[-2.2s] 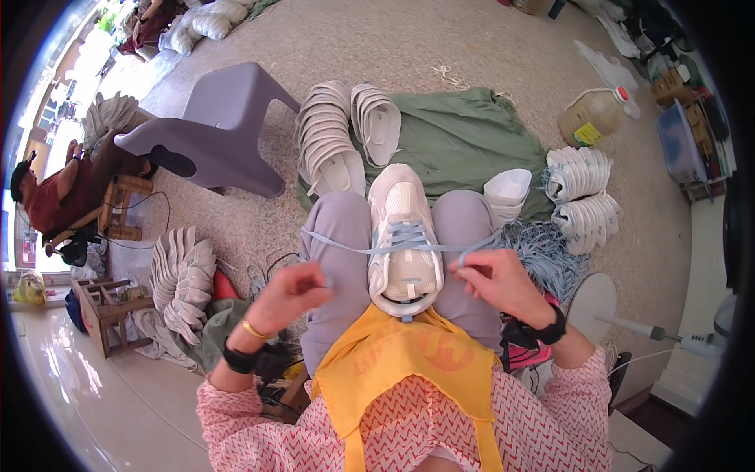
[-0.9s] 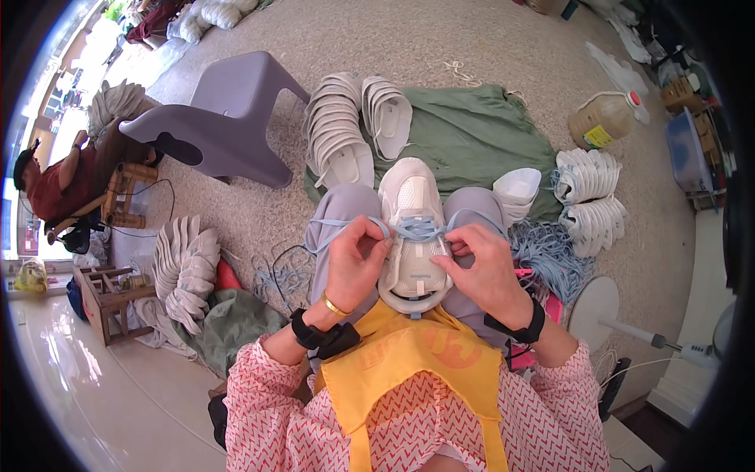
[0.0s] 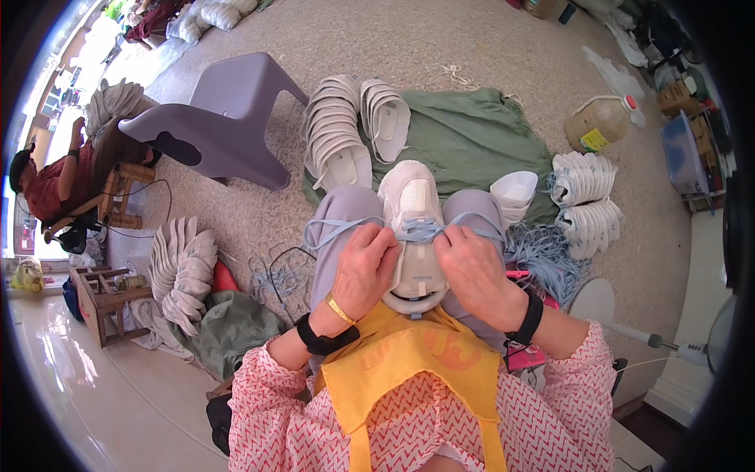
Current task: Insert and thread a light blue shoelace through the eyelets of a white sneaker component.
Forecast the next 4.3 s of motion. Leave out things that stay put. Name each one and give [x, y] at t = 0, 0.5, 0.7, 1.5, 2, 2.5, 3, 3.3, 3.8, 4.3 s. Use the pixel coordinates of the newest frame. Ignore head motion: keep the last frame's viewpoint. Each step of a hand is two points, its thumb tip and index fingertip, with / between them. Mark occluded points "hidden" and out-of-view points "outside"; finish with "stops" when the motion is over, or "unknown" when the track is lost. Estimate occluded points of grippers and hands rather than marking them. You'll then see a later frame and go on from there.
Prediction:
light blue shoelace: [418, 232] [418, 231] [419, 231] [416, 231] [415, 237] [419, 245] [424, 247] [415, 246] stops
left hand: [396, 252]/[391, 246] [397, 262]/[395, 247] [396, 262]/[395, 247] [391, 254]/[392, 240] [389, 252]/[386, 251] [190, 266]/[189, 272] [148, 278]/[152, 283] [146, 287]/[148, 289] [201, 273]/[194, 269] [370, 267]/[370, 255]
right hand: [452, 262]/[445, 247] [451, 251]/[445, 241] [450, 253]/[445, 245] [425, 261]/[429, 256] [475, 264]/[473, 267] [619, 265]/[618, 269] [621, 254]/[621, 256] [618, 263]/[617, 264] [573, 250]/[573, 244] [456, 260]/[456, 252]

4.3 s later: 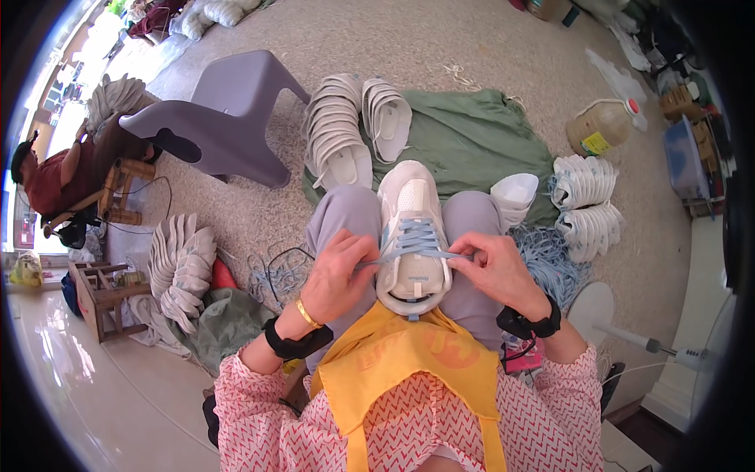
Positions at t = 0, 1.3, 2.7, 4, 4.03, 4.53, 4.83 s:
left hand: [368, 267]/[368, 256] [304, 212]/[293, 213] [407, 258]/[402, 249] [401, 254]/[403, 238] [393, 254]/[397, 238] [321, 224]/[322, 215] [387, 255]/[393, 241]
right hand: [455, 262]/[456, 253] [495, 295]/[491, 288] [437, 296]/[426, 285] [460, 254]/[455, 242] [467, 254]/[462, 242] [543, 215]/[534, 216] [628, 242]/[623, 236]

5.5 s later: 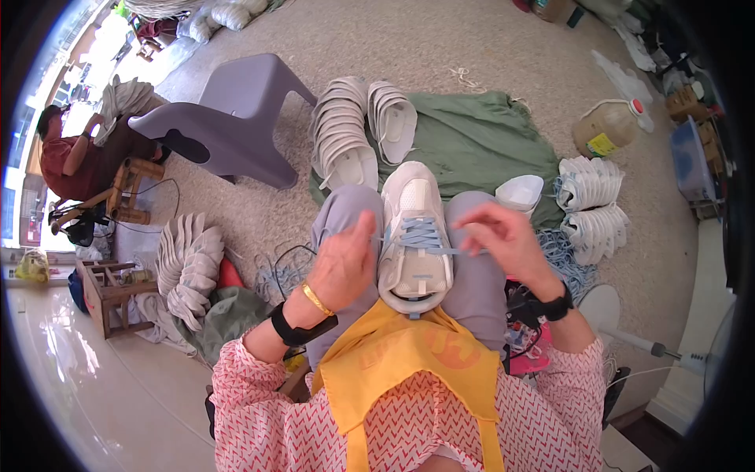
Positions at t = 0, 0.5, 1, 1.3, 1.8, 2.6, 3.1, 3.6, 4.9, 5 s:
left hand: [368, 251]/[375, 233] [365, 253]/[361, 252] [411, 259]/[406, 258] [420, 268]/[411, 260] [409, 264]/[404, 254] [412, 261]/[410, 251] [411, 260]/[409, 251] [410, 259]/[411, 250] [319, 240]/[326, 219] [283, 244]/[287, 214]
right hand: [472, 226]/[461, 224] [462, 252]/[470, 262] [559, 219]/[554, 238] [449, 260]/[441, 240] [444, 261]/[449, 256] [439, 253]/[444, 251] [441, 256]/[439, 253] [439, 262]/[434, 253] [439, 250]/[439, 243] [442, 251]/[442, 243]

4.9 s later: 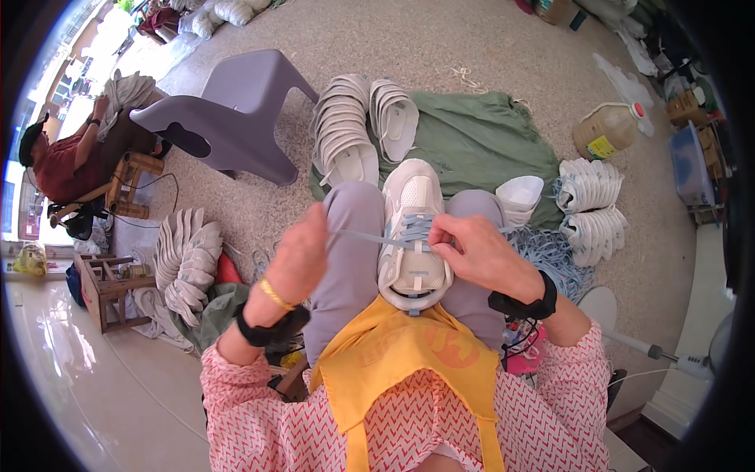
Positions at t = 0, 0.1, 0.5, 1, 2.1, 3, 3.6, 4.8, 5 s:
left hand: [318, 236]/[324, 216] [281, 240]/[285, 210] [169, 270]/[159, 253] [367, 264]/[371, 254] [220, 248]/[219, 248] [180, 233]/[176, 229] [321, 289]/[316, 285] [380, 255]/[377, 253] [379, 255]/[378, 252]
right hand: [438, 247]/[438, 239] [441, 248]/[440, 240] [438, 261]/[430, 242] [461, 261]/[455, 246] [582, 238]/[578, 231] [569, 244]/[569, 252] [489, 262]/[479, 264] [452, 248]/[450, 244] [451, 248]/[450, 244]

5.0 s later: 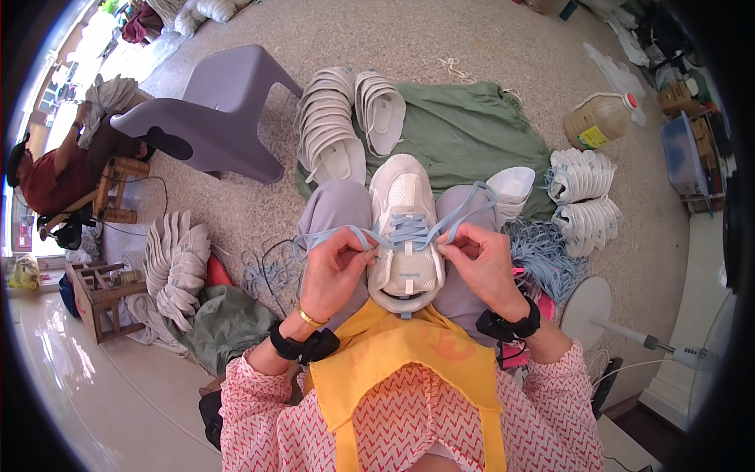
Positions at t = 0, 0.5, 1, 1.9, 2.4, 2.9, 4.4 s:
left hand: [368, 256]/[366, 253] [380, 250]/[374, 249] [381, 251]/[373, 248] [386, 251]/[381, 247] [389, 267]/[383, 251] [399, 260]/[397, 244] [386, 284]/[370, 274]
right hand: [442, 247]/[441, 242] [443, 246]/[451, 242] [437, 268]/[442, 241] [448, 272]/[441, 259] [405, 263]/[404, 254] [452, 311]/[460, 306] [604, 263]/[600, 268]

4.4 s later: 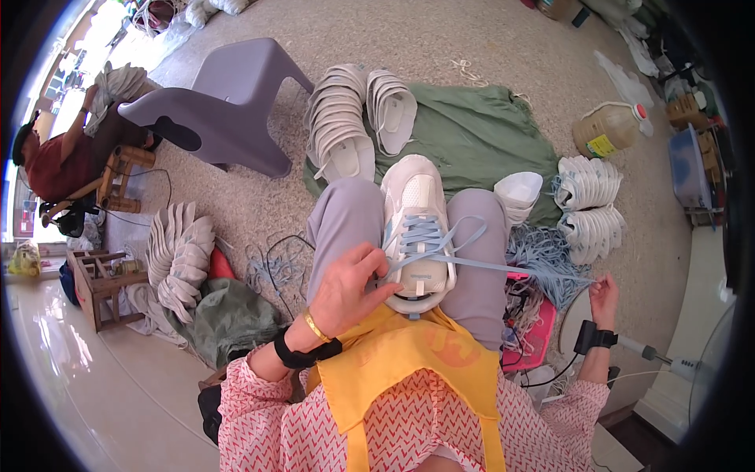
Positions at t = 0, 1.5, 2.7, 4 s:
left hand: [394, 285]/[378, 274] [285, 303]/[275, 300] [413, 276]/[414, 264] [361, 269]/[355, 263]
right hand: [606, 269]/[602, 274] [459, 267]/[462, 260] [475, 296]/[470, 293] [544, 295]/[546, 290]

